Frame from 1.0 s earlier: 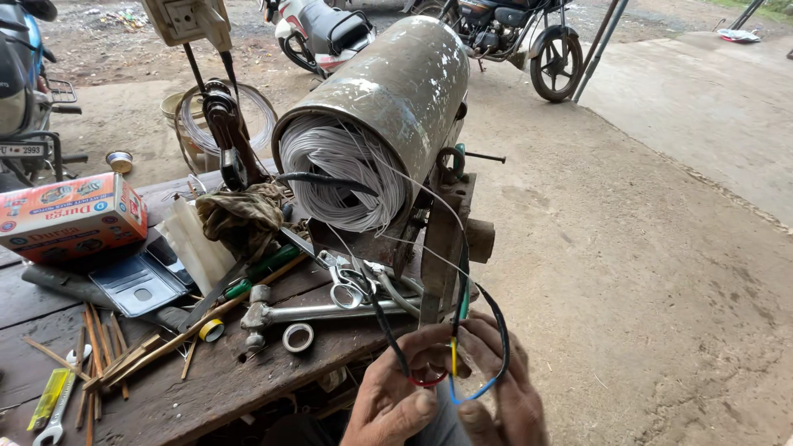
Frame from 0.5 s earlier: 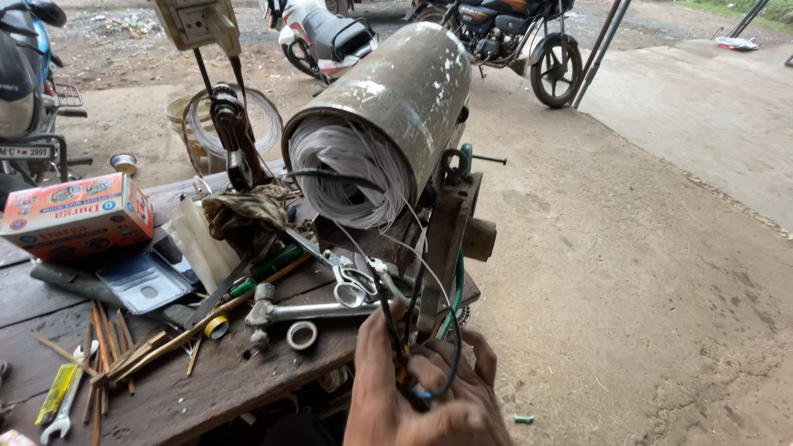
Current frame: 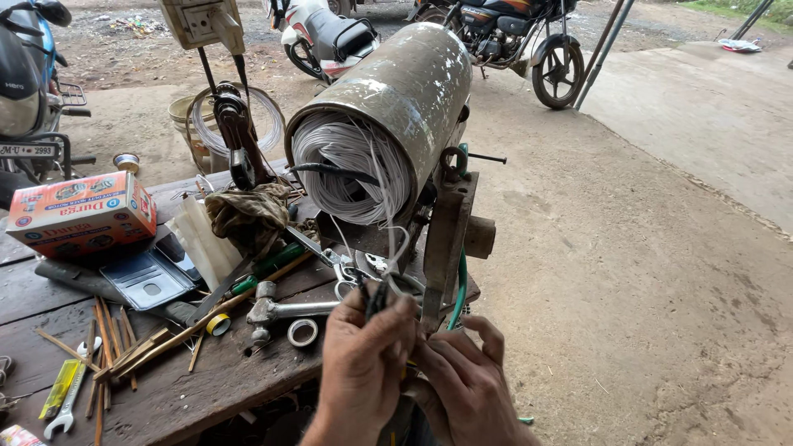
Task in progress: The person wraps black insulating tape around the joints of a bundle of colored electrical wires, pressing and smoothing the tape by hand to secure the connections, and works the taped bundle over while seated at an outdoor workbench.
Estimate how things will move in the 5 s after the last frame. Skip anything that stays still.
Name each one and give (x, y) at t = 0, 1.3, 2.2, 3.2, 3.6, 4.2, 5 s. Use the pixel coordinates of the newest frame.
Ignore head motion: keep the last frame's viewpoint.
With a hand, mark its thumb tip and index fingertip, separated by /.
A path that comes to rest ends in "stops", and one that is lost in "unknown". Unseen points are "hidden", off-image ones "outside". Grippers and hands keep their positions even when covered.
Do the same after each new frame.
bundle of colored wires with black-taped joints: (382, 310) (392, 318) (400, 208) (407, 227) (402, 236) (399, 275) (392, 314)
left hand: (399, 300)/(391, 301) (343, 258)/(332, 206) (409, 255)/(379, 208) (416, 261)/(368, 196) (398, 268)/(367, 199) (369, 293)/(363, 286) (377, 330)/(365, 279)
right hand: (408, 380)/(414, 342) (423, 334)/(413, 305) (397, 180)/(416, 152) (446, 195)/(448, 161) (448, 242)/(454, 200) (485, 264)/(456, 248) (462, 320)/(445, 320)

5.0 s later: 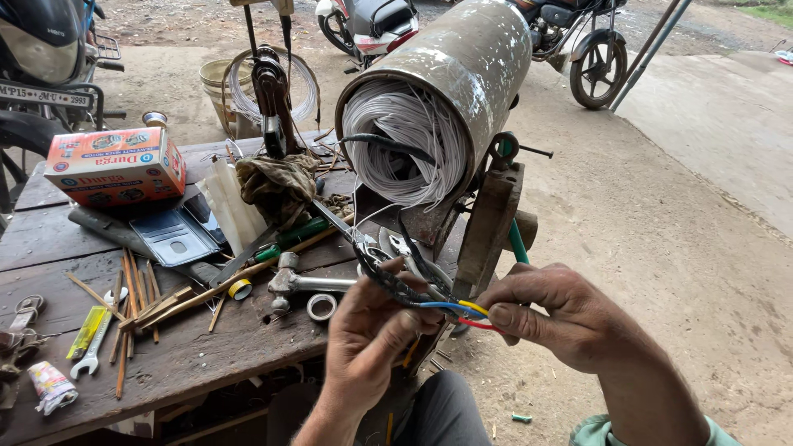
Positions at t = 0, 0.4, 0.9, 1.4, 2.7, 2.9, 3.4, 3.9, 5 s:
bundle of colored wires with black-taped joints: (424, 301) (418, 303) (426, 308) (416, 308) (428, 317) (431, 321) (426, 323) (409, 304) (397, 298)
left hand: (407, 316)/(399, 262) (393, 302)/(390, 268) (395, 283)/(384, 257) (390, 274)/(392, 242) (407, 281)/(403, 266) (415, 283)/(405, 259) (400, 279)/(407, 268) (376, 257)/(389, 249) (392, 303)/(410, 274)
right hand: (499, 317)/(478, 315) (481, 344)/(467, 328) (489, 342)/(462, 317) (466, 354)/(448, 335) (521, 339)/(503, 343) (495, 366)/(510, 375) (523, 360)/(475, 369) (464, 335)/(436, 319) (434, 337)/(425, 310)

